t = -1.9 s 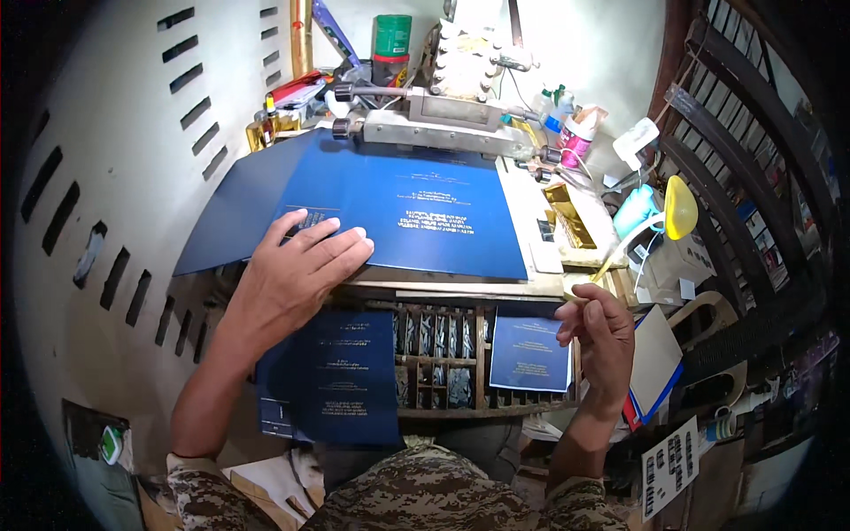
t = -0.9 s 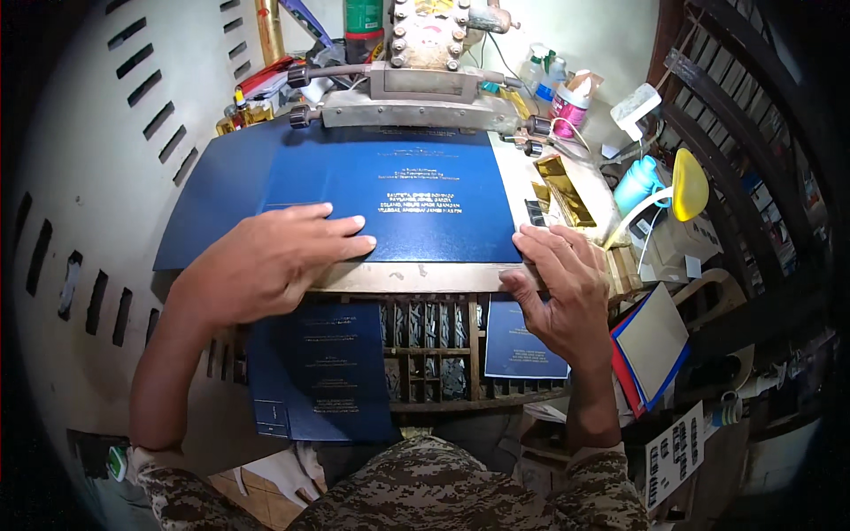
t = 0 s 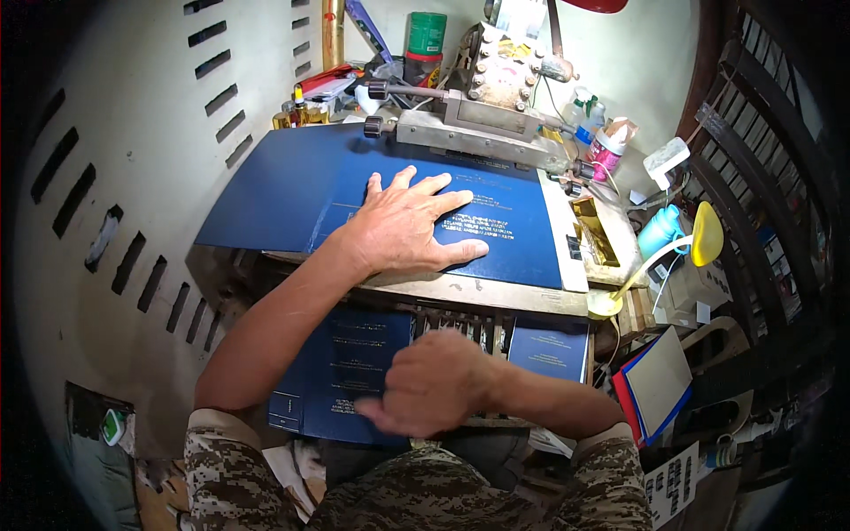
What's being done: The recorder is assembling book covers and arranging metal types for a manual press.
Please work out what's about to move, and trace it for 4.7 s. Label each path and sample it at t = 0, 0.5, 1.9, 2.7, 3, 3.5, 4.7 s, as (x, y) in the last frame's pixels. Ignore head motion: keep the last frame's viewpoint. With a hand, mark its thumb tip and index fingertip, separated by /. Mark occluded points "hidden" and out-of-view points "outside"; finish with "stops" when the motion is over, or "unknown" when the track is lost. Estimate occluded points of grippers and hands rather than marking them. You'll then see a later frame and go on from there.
gold foil piece: hidden hidden hidden (586, 203) (611, 174) (490, 211) (474, 166)
right hand: (370, 385)/(425, 394) (470, 349)/(498, 364) (555, 197)/(558, 192) (576, 200)/(571, 195) (615, 204)/(607, 198) (545, 259)/(546, 228) (490, 226)/(509, 191)

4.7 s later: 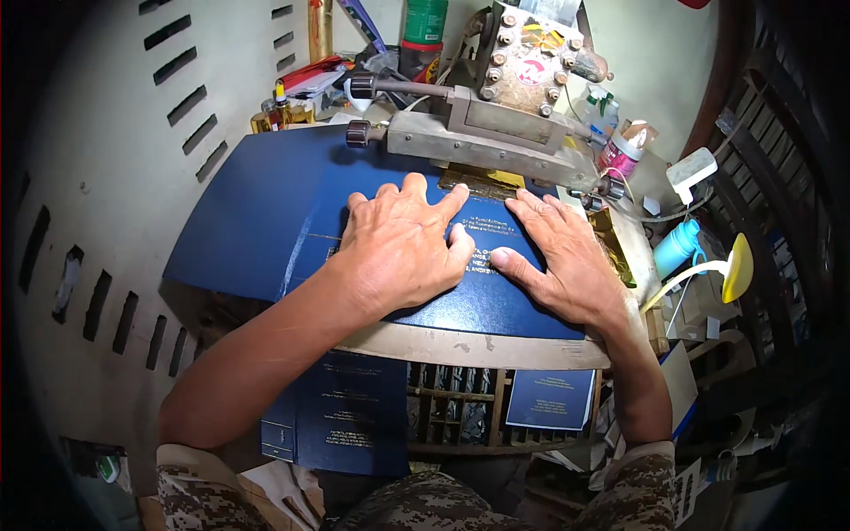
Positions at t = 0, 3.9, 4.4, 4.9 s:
large blue book cover with gold lettering: (372, 232) (351, 231) (356, 235) (359, 230)
left hand: (454, 228)/(443, 201) (439, 292)/(438, 264) (491, 293)/(433, 239) (494, 276)/(445, 187)

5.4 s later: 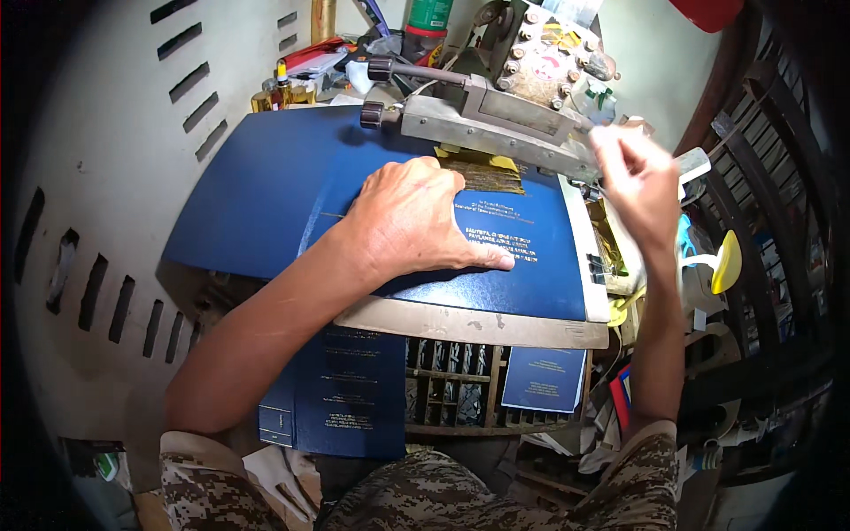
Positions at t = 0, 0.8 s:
left hand: (501, 266)/(444, 191) (509, 240)/(454, 176)
right hand: (598, 148)/(595, 142) (511, 221)/(517, 189)

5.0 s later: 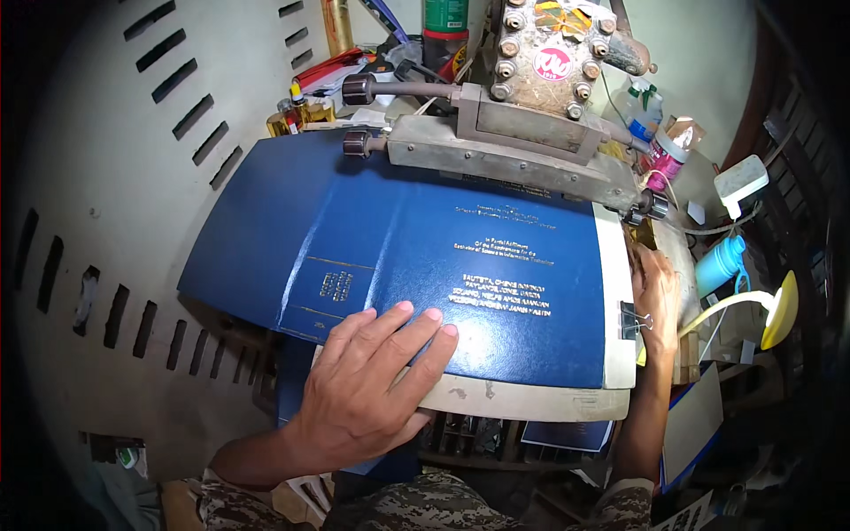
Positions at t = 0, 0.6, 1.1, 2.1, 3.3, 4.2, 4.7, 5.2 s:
large blue book cover with gold lettering: (388, 259) (393, 257) (391, 258) (405, 262) (392, 251) (392, 251) (381, 255) (392, 255)
left hand: (447, 397)/(450, 338) (453, 374)/(439, 335) (456, 377)/(435, 335) (454, 376)/(429, 332) (441, 372)/(454, 343) (449, 385)/(463, 349) (313, 367)/(311, 298) (274, 315)/(276, 257)
right hand: (640, 272)/(637, 252) (630, 266)/(631, 248) (628, 264)/(634, 247) (623, 262)/(633, 250) (633, 263)/(639, 256) (636, 264)/(642, 257) (626, 258)/(633, 256) (628, 264)/(634, 257)

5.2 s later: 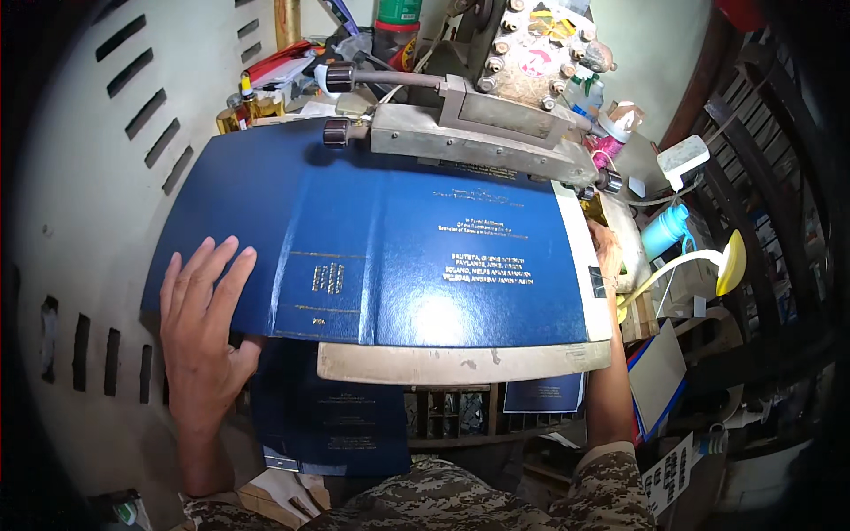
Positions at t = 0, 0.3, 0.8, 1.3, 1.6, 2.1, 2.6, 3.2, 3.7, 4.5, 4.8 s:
large blue book cover with gold lettering: (369, 242) (369, 240) (350, 209) stops
gold foil piece: hidden hidden hidden hidden hidden (593, 210) (585, 225) (598, 232) stops
small blue printed sheet with white border: (543, 394) (543, 394) (543, 394) (543, 394) (543, 394) (543, 394) (543, 394) (543, 394) (553, 379) (546, 365) (546, 364)
left hand: (250, 321)/(250, 256) (245, 312)/(245, 255) (275, 530)/(316, 506) (380, 529)/(393, 526) outside outside outside outside outside outside outside
right hand: (580, 235)/(584, 228) (583, 238)/(584, 227) (587, 240)/(588, 227) (584, 243)/(587, 230) (584, 240)/(586, 228) (583, 228)/(585, 228) (596, 229)/(594, 233) (523, 402)/(529, 397) (525, 397)/(532, 390) (529, 394)/(536, 386) (533, 393)/(539, 386)

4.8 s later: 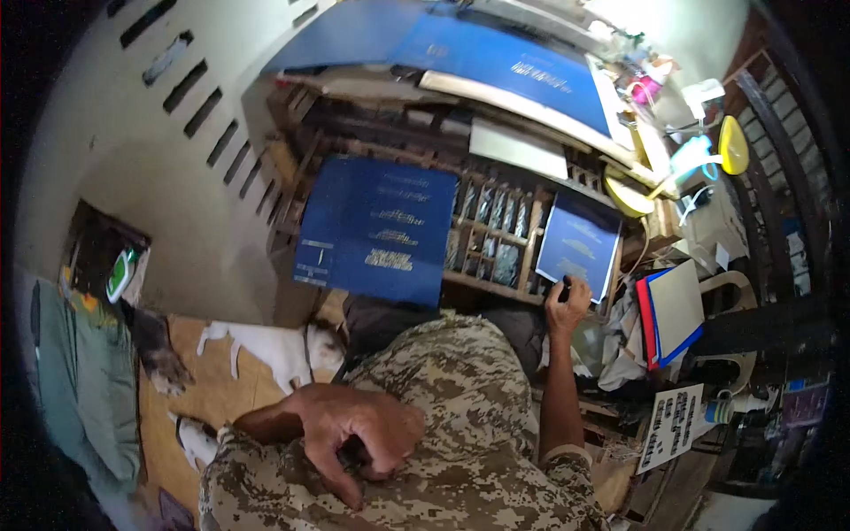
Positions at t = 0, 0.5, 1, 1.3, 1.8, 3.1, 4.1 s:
large blue book cover with gold lettering: (445, 46) (445, 46) (445, 46) (417, 67) (292, 283) (413, 246) (433, 293)
small blue printed sheet with white border: (578, 248) (579, 245) (577, 245) (578, 248) (574, 241) (526, 214) (526, 214)
left hand: (357, 504)/(357, 472) (421, 468)/(410, 448) (350, 61)/(381, 16) (262, 87)/(260, 61) (173, 270)/(189, 250) (317, 279)/(329, 279) (318, 280)/(330, 278)
right hand: (561, 285)/(567, 278) (564, 285)/(571, 278) (556, 286)/(564, 278) (553, 288)/(562, 279) (549, 276)/(553, 259) (580, 274)/(580, 268) (575, 278)/(576, 270)

